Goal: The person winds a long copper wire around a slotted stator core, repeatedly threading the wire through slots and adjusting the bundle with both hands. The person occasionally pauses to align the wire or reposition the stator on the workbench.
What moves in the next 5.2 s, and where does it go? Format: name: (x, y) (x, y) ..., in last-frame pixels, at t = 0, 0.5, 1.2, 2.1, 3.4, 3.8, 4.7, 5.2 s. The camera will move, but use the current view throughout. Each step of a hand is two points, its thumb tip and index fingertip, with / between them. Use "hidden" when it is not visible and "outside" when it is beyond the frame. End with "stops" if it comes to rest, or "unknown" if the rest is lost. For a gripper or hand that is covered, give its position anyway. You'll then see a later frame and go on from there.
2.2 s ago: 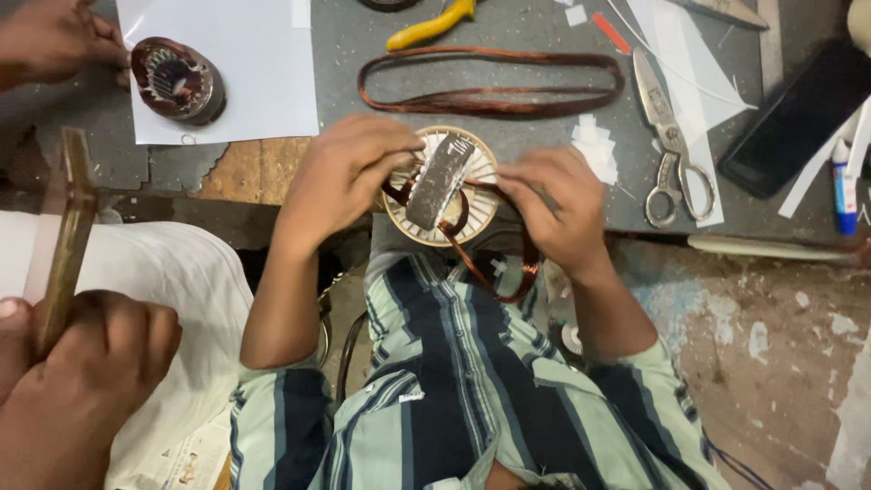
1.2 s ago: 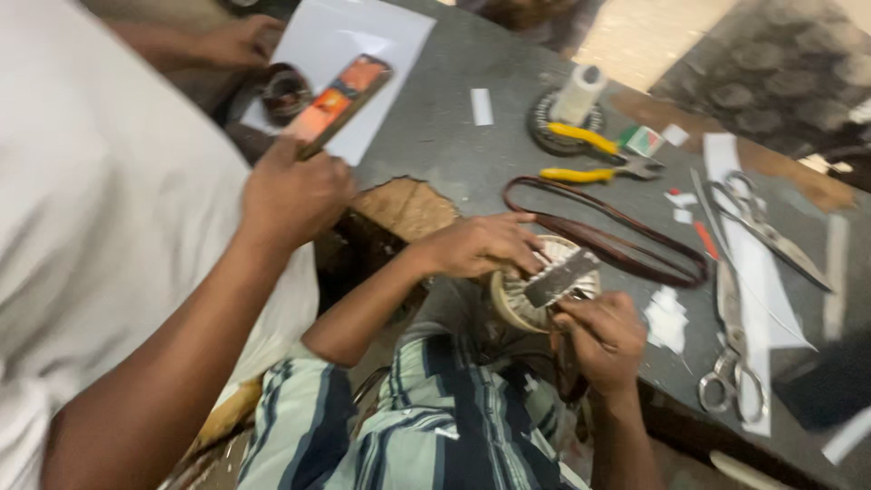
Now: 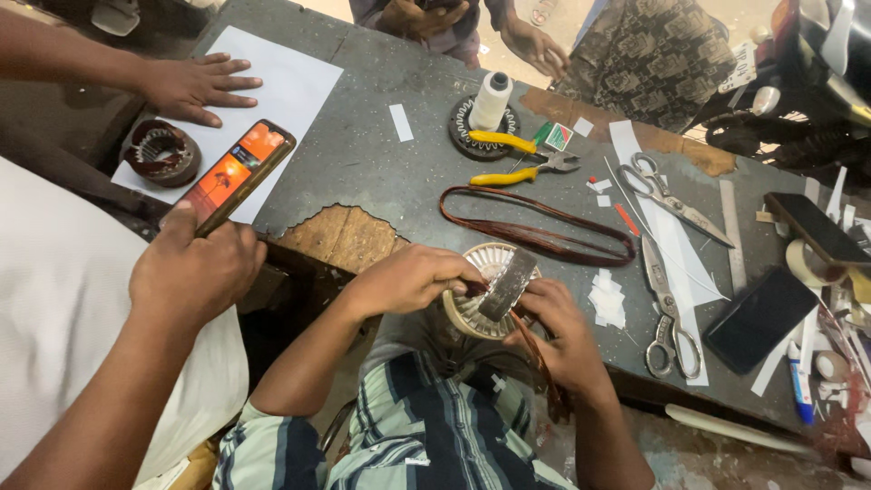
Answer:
left hand: (465, 287)/(482, 278) (469, 303)/(484, 294) (468, 308)/(482, 290) (471, 333)/(475, 308) (470, 335)/(459, 285) (497, 325)/(480, 249) (457, 343)/(445, 282) (495, 386)/(510, 371)
right hand: (509, 333)/(515, 298) (490, 333)/(518, 306) (495, 330)/(518, 301) (493, 345)/(518, 313) (489, 338)/(516, 310) (523, 346)/(549, 303) (562, 388)/(567, 370) (506, 392)/(503, 373)

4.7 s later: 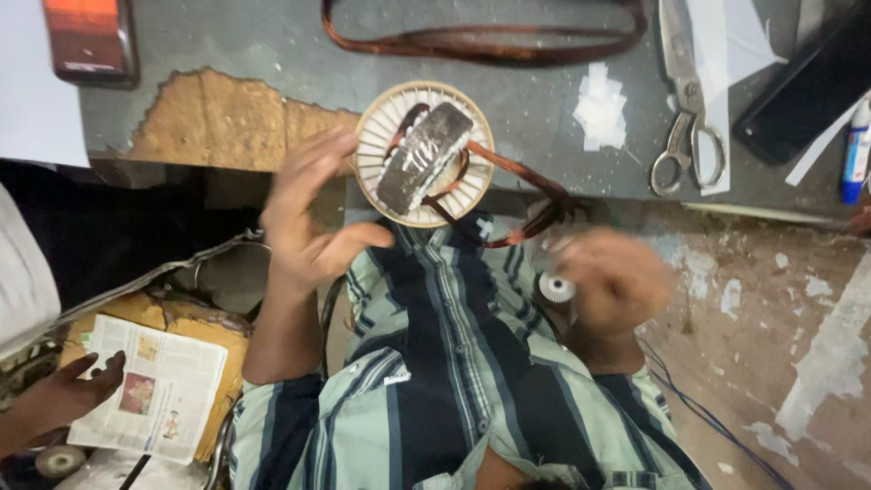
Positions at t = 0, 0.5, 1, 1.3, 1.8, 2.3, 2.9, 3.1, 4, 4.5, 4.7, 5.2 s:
copper wire coil bundle: (514, 199) (498, 194) (503, 201) (497, 199) (537, 213) (538, 206) (462, 158) (505, 182) (465, 183) (468, 180) (473, 173) (481, 168)
left hand: (388, 239)/(336, 166) (460, 261)/(472, 245) (445, 258)/(436, 255) (488, 305)/(481, 277) (547, 204)/(590, 148) (549, 201)/(598, 158) (542, 253)/(555, 230) (514, 251)/(527, 242) (424, 226)/(426, 187) (429, 222)/(423, 185) (397, 132)/(384, 47) (392, 200)/(369, 117)
right hand: (542, 257)/(548, 236) (478, 256)/(472, 235) (483, 255)/(480, 231) (486, 263)/(498, 237) (546, 221)/(553, 170) (585, 214)/(580, 175) (497, 232)/(478, 205) (545, 193)/(537, 167) (467, 253)/(472, 220) (456, 248)/(458, 221) (477, 240)/(479, 220) (485, 214)/(488, 196)

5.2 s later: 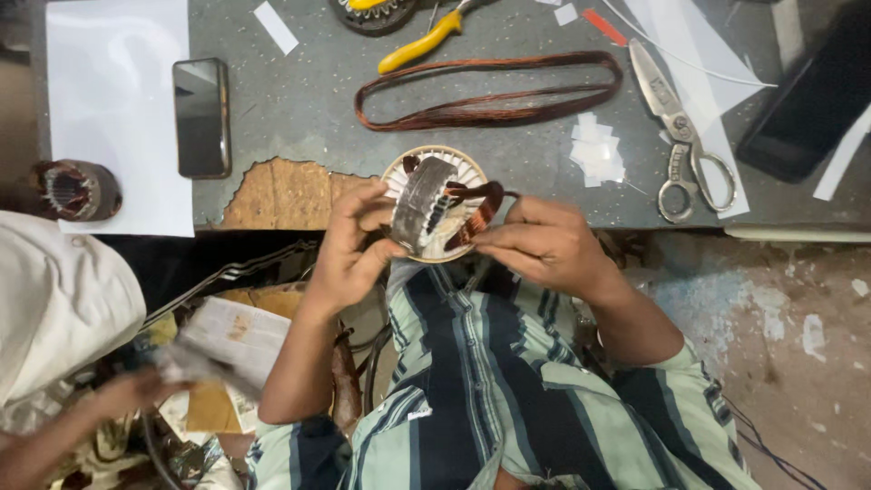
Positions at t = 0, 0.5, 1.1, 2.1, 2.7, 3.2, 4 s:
slotted metal stator core: (423, 204) (427, 200) (438, 203) (432, 211) (448, 200) stops
copper wire coil bundle: (478, 211) (470, 204) (475, 201) (474, 212) (494, 202) stops
small white insulation paper piece: hidden hidden hidden hidden hidden (576, 229) (522, 322)
left hand: (405, 245)/(381, 183) (406, 214)/(415, 197) (407, 205)/(412, 189) (395, 222)/(402, 196) (366, 288)/(359, 264) (509, 324)/(521, 302) (503, 308)/(511, 286)
right hand: (486, 250)/(484, 235) (470, 227)/(475, 221) (468, 223)/(471, 210) (481, 259)/(483, 244) (559, 215)/(573, 180) (587, 248)/(587, 238) (545, 304)/(540, 325)

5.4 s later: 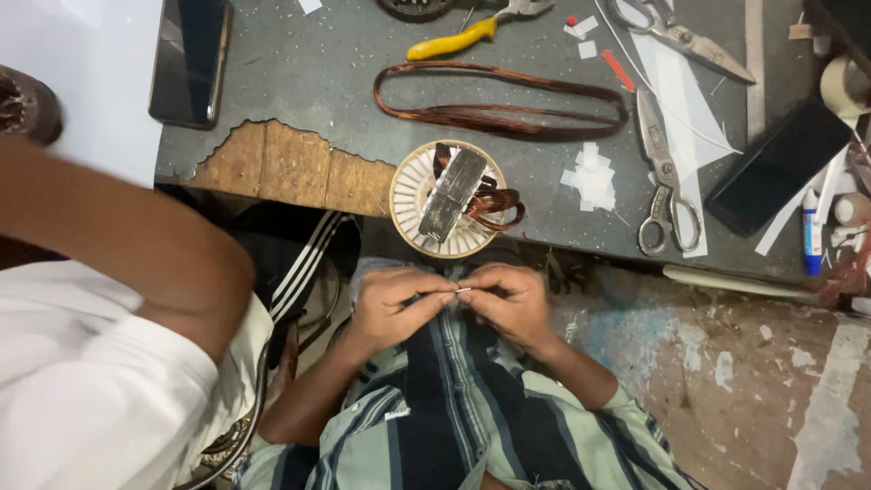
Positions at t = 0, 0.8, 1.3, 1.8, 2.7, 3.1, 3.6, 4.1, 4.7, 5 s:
slotted metal stator core: (453, 195) (447, 202) (446, 192) (434, 195) (445, 193) (444, 192) (433, 205) (432, 213) stops
copper wire coil bundle: (494, 207) (491, 207) (487, 200) (471, 203) (489, 205) (484, 202) (468, 245) (472, 252) (471, 250) (478, 255)
left hand: (441, 293)/(445, 283) (413, 210)/(426, 189) (414, 204)/(426, 178) (408, 199)/(428, 176) (413, 197)/(428, 177) (418, 199)/(429, 180) (405, 204)/(412, 185) (402, 208)/(409, 191) (396, 199)/(401, 186) (406, 206)/(406, 191)
right hand: (465, 288)/(464, 278) (470, 230)/(481, 219) (466, 240)/(477, 214) (470, 199)/(474, 177) (460, 211)/(470, 210) (469, 209)/(467, 195) (469, 209)/(469, 191) (468, 216)/(469, 199) (471, 213)/(472, 196) (475, 213)/(477, 200)

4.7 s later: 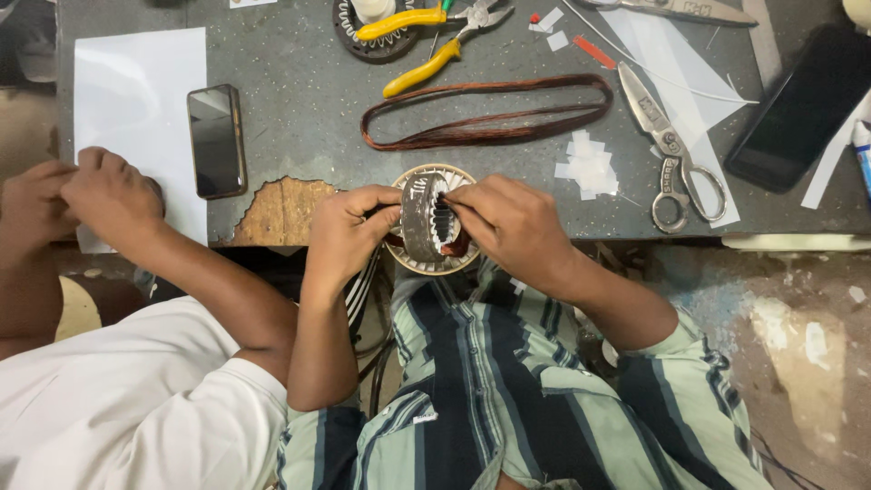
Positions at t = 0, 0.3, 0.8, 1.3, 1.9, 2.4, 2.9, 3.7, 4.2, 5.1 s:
slotted metal stator core: (425, 218) (429, 220) (430, 219) (423, 226) (427, 223) (422, 223) (428, 223) (485, 198) stops
copper wire coil bundle: (456, 245) (459, 248) (462, 247) (454, 252) (458, 252) (455, 249) (465, 231) (528, 210) stops
left hand: (399, 210)/(401, 198) (406, 215)/(402, 201) (406, 217)/(404, 198) (399, 221)/(397, 205) (403, 217)/(400, 203) (396, 215)/(401, 201) (395, 212)/(394, 193) (504, 254)/(496, 216) (483, 236)/(483, 215) (418, 228)/(421, 225)
right hand: (458, 210)/(455, 194) (461, 210)/(460, 197) (460, 212)/(461, 198) (454, 213)/(455, 198) (460, 215)/(460, 201) (455, 216)/(456, 201) (516, 204)/(519, 177) (567, 235)/(542, 219) (514, 239)/(516, 218) (521, 255)/(521, 241)

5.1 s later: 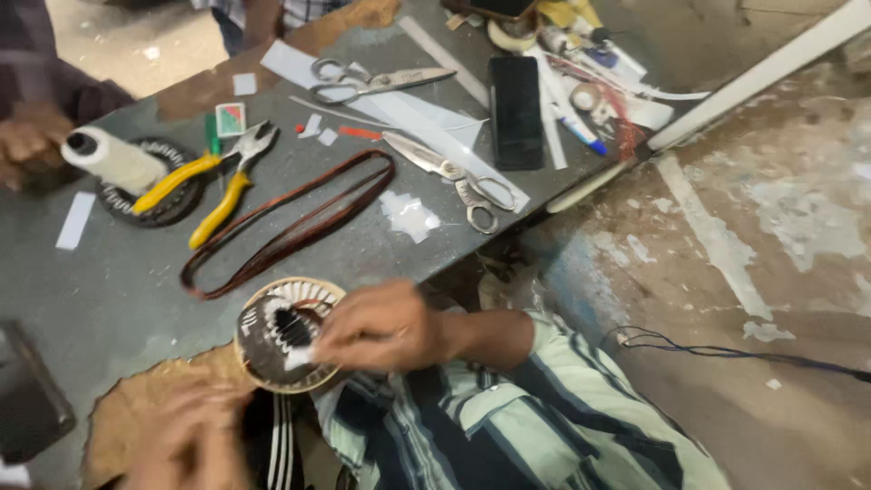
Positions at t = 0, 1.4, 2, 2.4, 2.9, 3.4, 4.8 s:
slotted metal stator core: (272, 338) (269, 356) (258, 367) (259, 353) (247, 343) (246, 354) (252, 337)
copper wire coil bundle: (312, 310) (310, 352) (284, 348) (287, 336) (283, 339) (279, 344) (280, 323)
small white insulation paper piece: (298, 357) (278, 324) hidden hidden hidden hidden hidden
left hand: (223, 387)/(225, 383) (247, 353)/(238, 341) (285, 390)/(258, 391) (281, 385)/(255, 378) (257, 375)/(239, 352) (264, 384)/(237, 353) (262, 373)/(256, 359)
right hand: (325, 355)/(317, 343) (287, 322)/(293, 308) (314, 377)/(304, 359) (319, 355)/(299, 343) (317, 344)/(288, 327) (301, 374)/(281, 345) (295, 345)/(291, 331)

